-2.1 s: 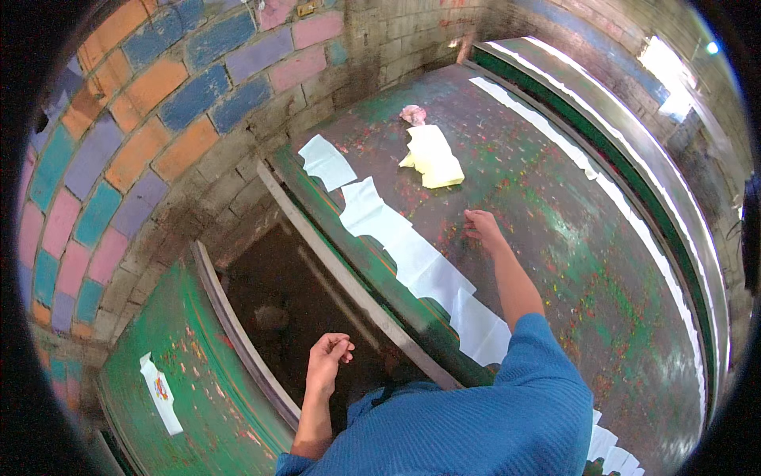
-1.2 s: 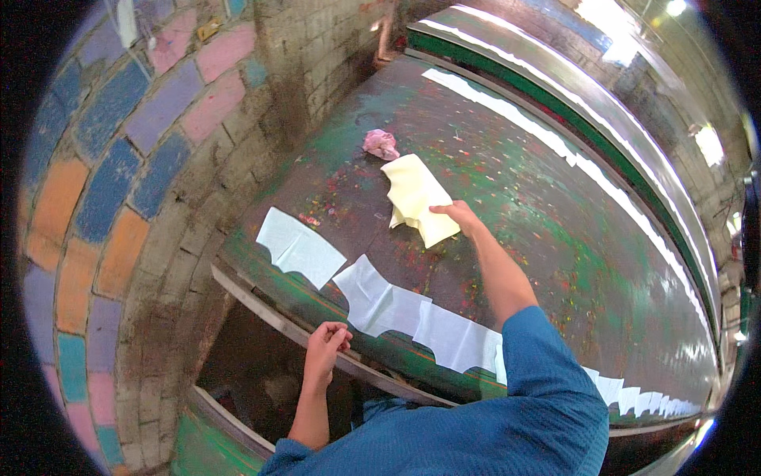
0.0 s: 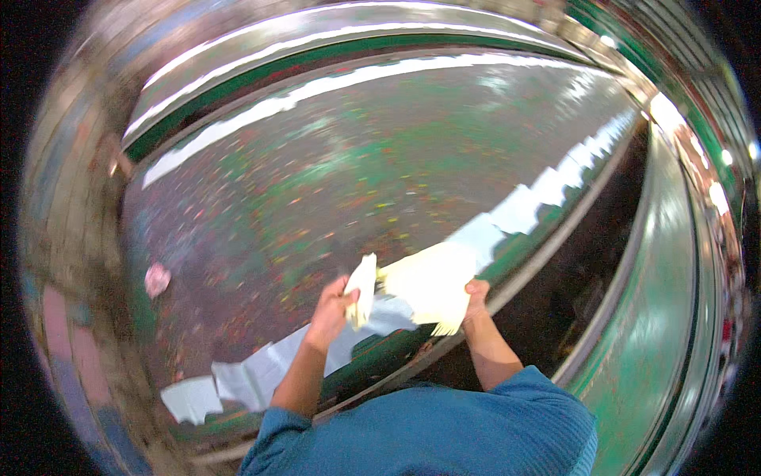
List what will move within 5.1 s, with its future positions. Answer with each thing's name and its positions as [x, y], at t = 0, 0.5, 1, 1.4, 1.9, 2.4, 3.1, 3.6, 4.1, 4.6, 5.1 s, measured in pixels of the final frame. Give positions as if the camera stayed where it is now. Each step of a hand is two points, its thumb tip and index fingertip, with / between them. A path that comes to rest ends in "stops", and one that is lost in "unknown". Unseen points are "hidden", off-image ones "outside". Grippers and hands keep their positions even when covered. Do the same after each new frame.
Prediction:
stack of pale yellow fabric pieces: [430, 283] [545, 291] [608, 291] [626, 233] [637, 209] [646, 180] [646, 146] [644, 140] [646, 142] [647, 136] [647, 131]
pale yellow fabric piece: [361, 289] [507, 291] [564, 265] [594, 219] [608, 194] [629, 169] [627, 144] [629, 140] [635, 145] [639, 136] [641, 124]
left hand: [359, 292]/[363, 283] [499, 279]/[511, 289] [558, 237]/[569, 258] [589, 203]/[595, 213] [606, 184]/[611, 191] [627, 164]/[631, 168] [626, 141]/[630, 145] [628, 135]/[630, 141] [636, 139]/[638, 146] [639, 135]/[637, 135] [641, 121]/[641, 124]

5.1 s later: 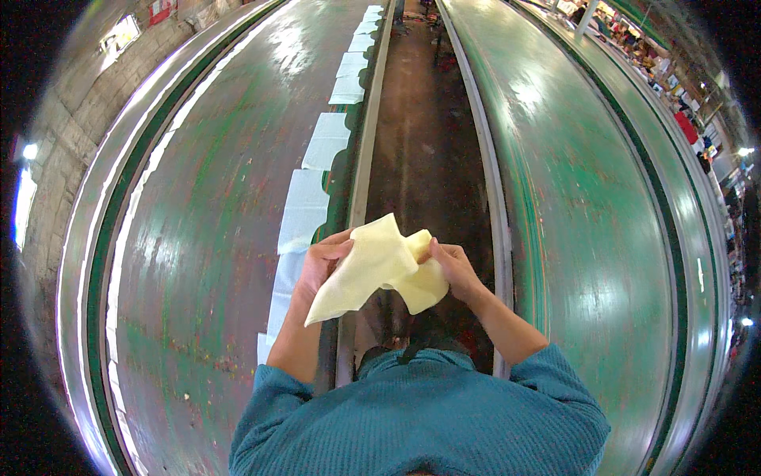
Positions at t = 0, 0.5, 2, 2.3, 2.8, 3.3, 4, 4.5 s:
stack of pale yellow fabric pieces: [422, 276] [442, 161] [424, 23] [415, 14] [413, 5] outside outside outside
pale yellow fabric piece: [363, 268] [402, 159] [402, 22] [387, 9] [403, 8] [391, 1] outside [373, 0]
left hand: [353, 242]/[371, 231] [407, 130]/[415, 138] [385, 17]/[384, 19] [392, 3]/[395, 4] [409, 5]/[408, 6] [400, 1]/outside outside [375, 1]/[374, 2]
right hand: [433, 240]/[420, 263] [442, 144]/[428, 150] [428, 24]/[428, 26] [423, 13]/[420, 16] [413, 5]/[412, 8] outside/[405, 2] outside outside

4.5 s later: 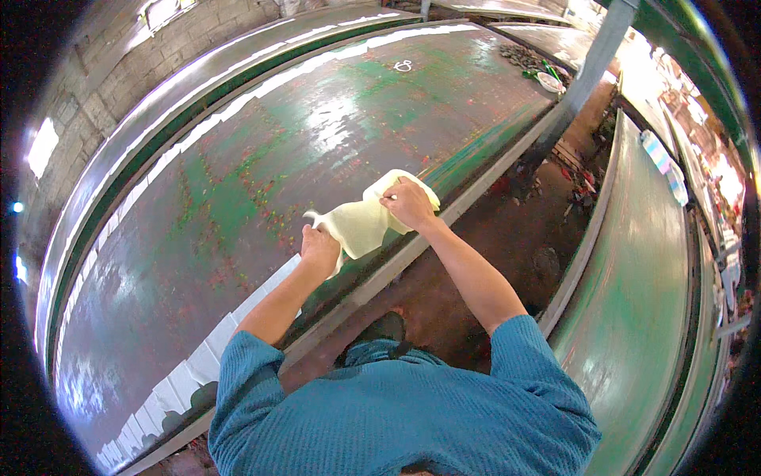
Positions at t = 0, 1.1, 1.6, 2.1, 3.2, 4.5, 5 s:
stack of pale yellow fabric pieces: [404, 198] [429, 156] [459, 133] [480, 152] [503, 118] [488, 131] [488, 130]
pale yellow fabric piece: [323, 238] [341, 236] stops
pale yellow fabric piece: [359, 225] [397, 193] stops
left hand: [328, 244]/[326, 241] [329, 222]/[317, 207] [411, 169]/[417, 174] [445, 151]/[447, 150] [468, 126]/[462, 125] [472, 143]/[468, 141] [471, 144]/[466, 141]
right hand: [383, 202]/[386, 197] [437, 155]/[441, 153] [460, 125]/[459, 126] [501, 143]/[491, 140] [502, 106]/[493, 100] [486, 139]/[482, 135] [480, 142]/[479, 139]

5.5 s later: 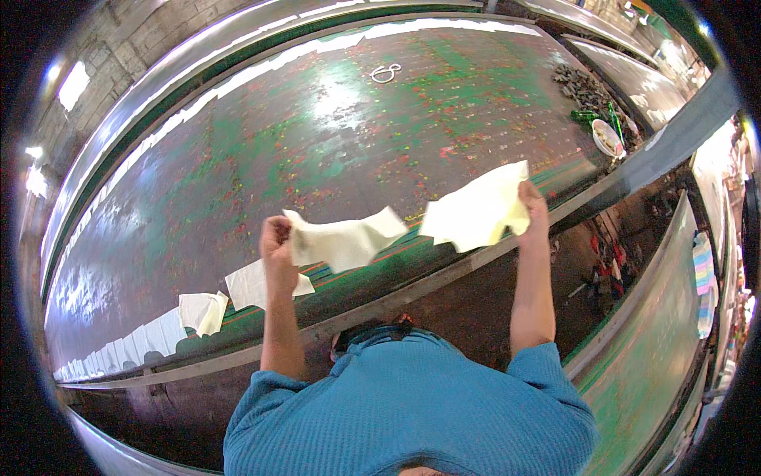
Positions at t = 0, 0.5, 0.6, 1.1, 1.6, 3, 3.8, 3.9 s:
stack of pale yellow fabric pieces: [478, 211] [466, 202] [468, 202] [482, 196] [498, 190] [558, 161] [657, 247] [659, 247]
pale yellow fabric piece: hidden hidden hidden hidden hidden [545, 153] [626, 166] [626, 166]
left hand: [299, 230]/[291, 223] [368, 224]/[370, 210] [370, 224]/[372, 211] [478, 217]/[466, 212] [493, 183]/[489, 190] [523, 179]/[523, 172] [657, 240]/[657, 235] [657, 244]/[658, 237]
right hand: [517, 185]/[514, 185] [417, 211]/[414, 205] [416, 211]/[414, 206] [481, 211]/[478, 201] [501, 187]/[497, 185] [535, 162]/[534, 165] [660, 247]/[657, 248] [659, 248]/[656, 249]

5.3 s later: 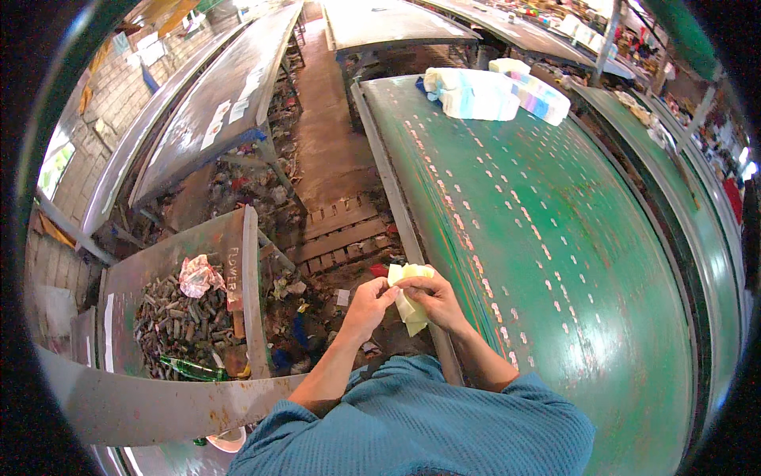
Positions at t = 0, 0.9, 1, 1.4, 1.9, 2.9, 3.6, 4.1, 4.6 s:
stack of pale yellow fabric pieces: [411, 295] [381, 191] [379, 182] [391, 168] [440, 163] [458, 208] [466, 203] [472, 231] [479, 268]
pale yellow fabric piece: hidden hidden hidden hidden [405, 144] [424, 141] stops
left hand: [398, 290]/[402, 288] [370, 196]/[374, 189] [369, 185]/[372, 180] [390, 163]/[393, 161] [404, 121]/[405, 123] [436, 156]/[434, 161] [451, 212]/[449, 209] [466, 239]/[465, 242] [472, 284]/[470, 286]
right hand: [407, 290]/[401, 285] [383, 187]/[380, 183] [381, 179]/[379, 177] [386, 169]/[391, 165] [462, 160]/[462, 164] [441, 184]/[447, 185] [456, 204]/[478, 207] [470, 243]/[470, 244] [476, 290]/[475, 289]

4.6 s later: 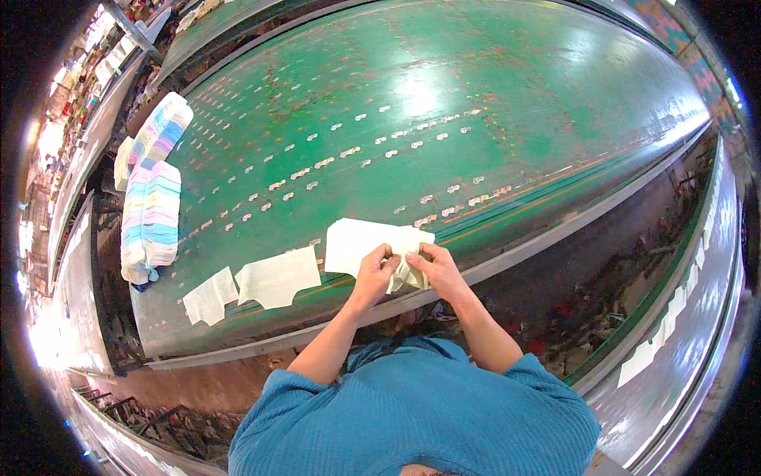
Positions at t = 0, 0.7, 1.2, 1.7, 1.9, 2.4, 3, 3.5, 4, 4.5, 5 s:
stack of pale yellow fabric pieces: [378, 249] [516, 200] [460, 205] [471, 202] [485, 199] [476, 200] [607, 152] [570, 163] [624, 149] [618, 155] [616, 155]
pale yellow fabric piece: hidden [302, 240] [338, 258] stops
pale yellow fabric piece: hidden hidden [398, 221] [468, 208] stops
pale yellow fabric piece: hidden hidden hidden hidden hidden hidden [418, 190] [482, 188] stops
pale yellow fabric piece: hidden hidden hidden hidden hidden hidden hidden [541, 172] [574, 163] stops
left hand: [397, 258]/[400, 260] [275, 247]/[280, 230] [397, 247]/[391, 236] [399, 230]/[392, 231] [443, 208]/[434, 208] [471, 211]/[466, 212] [451, 171]/[447, 168] [534, 186]/[528, 182] [584, 171]/[580, 172] [618, 167]/[612, 164] [615, 156]/[615, 157]
right hand: [408, 255]/[403, 253] [519, 201]/[508, 189] [404, 224]/[411, 222] [473, 193]/[470, 197] [495, 187]/[494, 192] [479, 191]/[481, 203] [621, 143]/[608, 140] [548, 165]/[543, 172] [636, 146]/[633, 146] [625, 161]/[621, 148] [623, 159]/[619, 158]

